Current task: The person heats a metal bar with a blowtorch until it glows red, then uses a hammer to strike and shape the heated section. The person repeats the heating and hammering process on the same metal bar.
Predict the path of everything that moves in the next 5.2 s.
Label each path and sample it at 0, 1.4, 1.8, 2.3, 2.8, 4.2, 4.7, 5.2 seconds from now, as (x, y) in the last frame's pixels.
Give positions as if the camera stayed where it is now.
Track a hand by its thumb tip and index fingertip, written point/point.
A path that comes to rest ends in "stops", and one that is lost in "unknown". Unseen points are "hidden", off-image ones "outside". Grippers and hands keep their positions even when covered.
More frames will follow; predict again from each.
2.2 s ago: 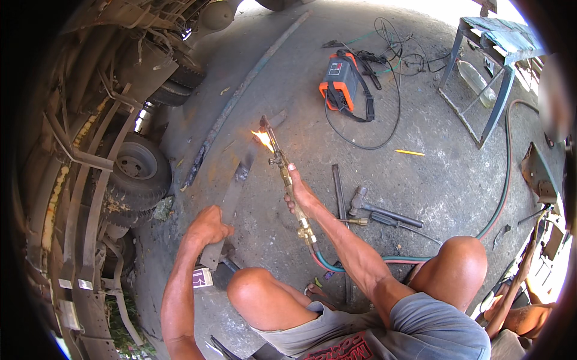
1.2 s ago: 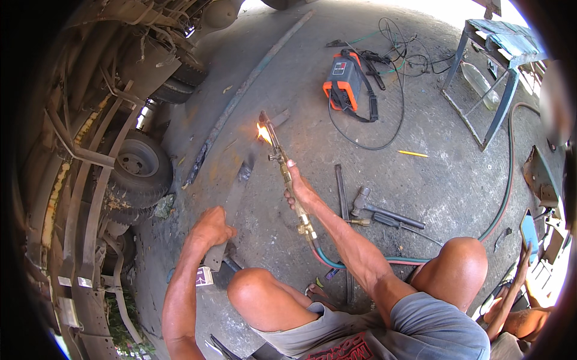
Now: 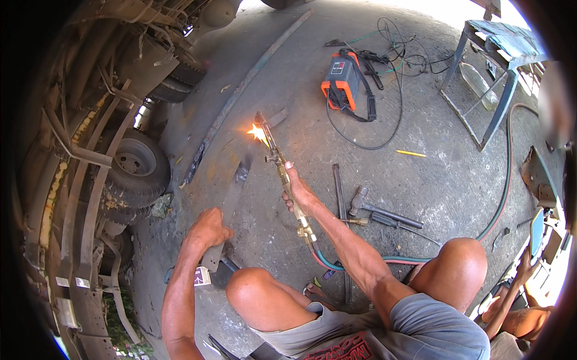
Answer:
brass cutting torch with hoses: (283, 172) (286, 172) (288, 174) (293, 181) (303, 183) stops
long flat metal bar: (238, 183) (241, 184) (244, 188) (256, 194) (274, 197) stops
left hand: (230, 235)/(217, 224) (234, 238)/(222, 228) (238, 241)/(229, 235) (254, 251)/(250, 245) (273, 248)/(275, 247) (268, 246)/(272, 246) stops
right hand: (289, 163)/(281, 186) (293, 162)/(286, 188) (295, 164)/(288, 190) (302, 170)/(294, 194) (314, 170)/(304, 195) stops

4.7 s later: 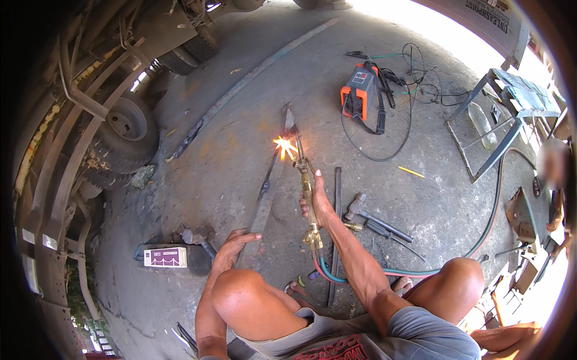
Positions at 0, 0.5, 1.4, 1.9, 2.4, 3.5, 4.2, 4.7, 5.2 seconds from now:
brass cutting torch with hoses: (306, 181) (308, 179) (311, 182) (312, 179) (320, 177) (321, 181) (368, 198) (435, 196) (420, 194)
left hand: (260, 234)/(259, 235) (260, 236)/(261, 236) (254, 230)/(258, 233) (252, 231)/(256, 235) (262, 242)/(259, 241) (319, 250)/(317, 242) (375, 260)/(387, 241) (291, 248)/(269, 236) (279, 248)/(260, 237)
right hand: (320, 171)/(304, 194) (322, 169)/(305, 193) (325, 173)/(308, 197) (327, 170)/(310, 194) (342, 167)/(312, 189) (349, 167)/(315, 188) (370, 207)/(376, 214) (455, 216)/(457, 209) (419, 221)/(429, 214)

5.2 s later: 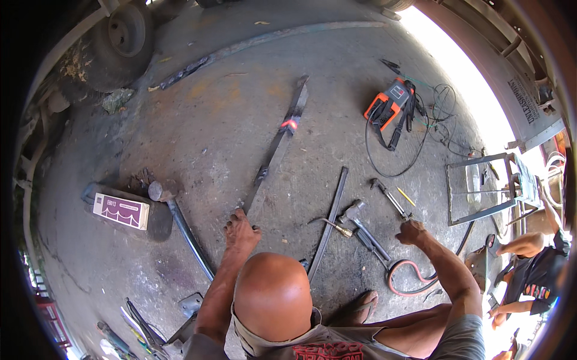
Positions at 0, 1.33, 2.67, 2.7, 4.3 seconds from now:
small metal-handled hammer: (363, 229) (319, 31) (331, 110) (332, 108) (353, 114)
left hand: (258, 229)/(238, 211) (252, 224)/(234, 208) (247, 222)/(230, 211) (247, 217)/(230, 206) (240, 224)/(225, 206)
right hand: (397, 242)/(407, 238) (324, 61)/(335, 82) (333, 126)/(343, 143) (336, 122)/(346, 139) (355, 137)/(348, 157)

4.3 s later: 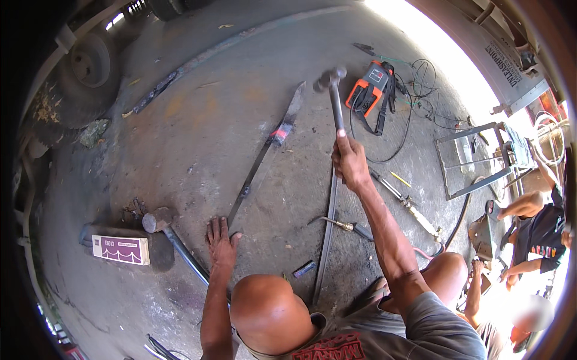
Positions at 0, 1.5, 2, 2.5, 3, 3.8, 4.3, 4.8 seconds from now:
long flat metal bar: (259, 164) (254, 163) (265, 158) (265, 165) (269, 169) (268, 173) stops
small metal-handled hammer: (336, 106) (333, 157) (341, 164) (340, 163) (344, 164) (432, 15) (318, 110) (303, 146)
left hand: (240, 235)/(222, 220) (231, 245)/(218, 227) (233, 247)/(217, 233) (238, 244)/(221, 233) (243, 242)/(223, 233) (249, 239)/(235, 225) unknown
right hand: (343, 130)/(338, 152) (331, 166)/(328, 182) (338, 170)/(336, 187) (338, 171)/(336, 187) (342, 172)/(343, 189) (379, 28)/(368, 40) (325, 135)/(329, 152) (304, 161)/(314, 164)

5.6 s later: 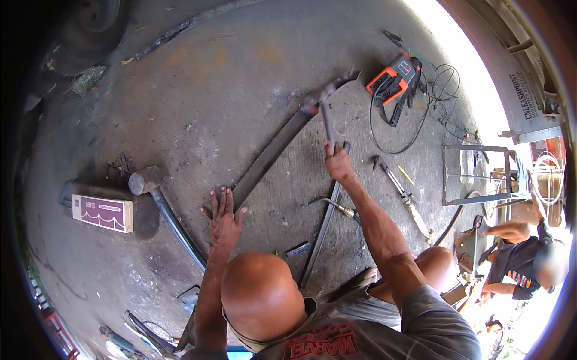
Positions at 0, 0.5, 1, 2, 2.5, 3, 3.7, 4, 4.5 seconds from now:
long flat metal bar: (277, 147) (266, 142) (269, 134) (294, 136) (289, 140) (284, 136) (229, 162) (183, 150) (156, 152)
small metal-handled hammer: (326, 118) (388, 47) (301, 101) (367, 130) (501, 100) (377, 70) (342, 107) (298, 141) (287, 148)
left hand: (244, 208)/(227, 191) (242, 208)/(222, 194) (236, 204)/(217, 191) (263, 200)/(242, 179) (262, 198)/(240, 169) (257, 190)/(247, 175) (215, 237)/(212, 251) (189, 244)/(197, 251) (173, 256)/(185, 263)
right hand: (326, 139)/(332, 142) (368, 90)/(360, 109) (305, 126)/(307, 144) (353, 151)/(346, 169) (436, 98)/(421, 90) (356, 110)/(345, 130) (333, 134)/(335, 145) (307, 162)/(312, 150) (181, 253)/(187, 246)

